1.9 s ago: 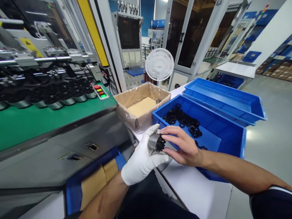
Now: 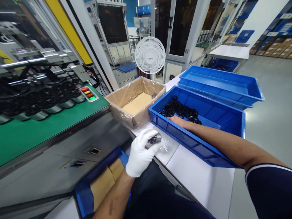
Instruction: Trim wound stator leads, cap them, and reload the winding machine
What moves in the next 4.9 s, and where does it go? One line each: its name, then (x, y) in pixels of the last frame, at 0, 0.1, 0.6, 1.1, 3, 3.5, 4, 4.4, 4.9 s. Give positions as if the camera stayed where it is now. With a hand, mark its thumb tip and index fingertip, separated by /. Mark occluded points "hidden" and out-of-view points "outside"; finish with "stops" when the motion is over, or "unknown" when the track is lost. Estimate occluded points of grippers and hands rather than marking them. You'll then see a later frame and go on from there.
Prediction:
steel stator core: (154, 139) (160, 140) (142, 137) (152, 138) (18, 123) (22, 122) stops
steel stator core: (154, 96) (154, 96) (154, 96) (154, 96) (154, 96) (154, 96) (154, 99) (155, 104) (156, 114)
black plastic end cap: (152, 141) (150, 140) (138, 139) (147, 139) hidden hidden hidden hidden hidden
black plastic end cap: hidden hidden (163, 117) (159, 137) (13, 119) (18, 116) stops
left hand: (160, 144)/(157, 134) (165, 146)/(163, 138) (153, 139)/(145, 125) (170, 145)/(156, 127) (30, 124)/(13, 118) (149, 96)/(147, 93) (158, 99)/(157, 96) (156, 91)/(154, 89) (159, 123)/(156, 110)
right hand: (166, 125)/(167, 123) (167, 124)/(169, 122) (165, 119)/(159, 113) (165, 145)/(161, 138) (171, 126)/(170, 131) (169, 127)/(167, 130) (171, 126)/(167, 128) (176, 120)/(172, 120) (167, 123)/(166, 110)

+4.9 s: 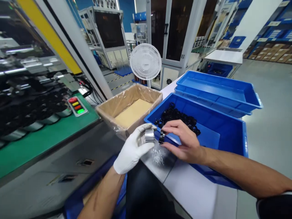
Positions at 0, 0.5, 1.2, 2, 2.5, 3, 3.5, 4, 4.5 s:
steel stator core: (150, 135) (150, 153) (150, 156) (151, 153) (157, 148) (139, 155) (142, 159) (144, 161) (144, 162)
black plastic end cap: (162, 137) (157, 154) (158, 157) (157, 156) (145, 156) (133, 157) (137, 158) (139, 160) (139, 161)
left hand: (154, 144)/(151, 127) (164, 162)/(154, 135) (164, 167)/(155, 140) (151, 153)/(152, 136) (158, 150)/(157, 142) (147, 160)/(142, 144) (160, 171)/(147, 144) (160, 170)/(148, 145) (162, 175)/(149, 146)
right hand: (162, 144)/(161, 131) (162, 161)/(155, 152) (162, 171)/(159, 152) (157, 168)/(157, 146) (174, 128)/(176, 125) (173, 132)/(174, 127) (159, 166)/(150, 156) (157, 174)/(151, 154) (158, 172)/(151, 159)

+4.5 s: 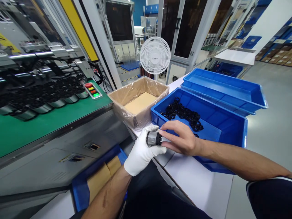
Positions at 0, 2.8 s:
right hand: (164, 147)/(159, 135) (171, 158)/(172, 146)

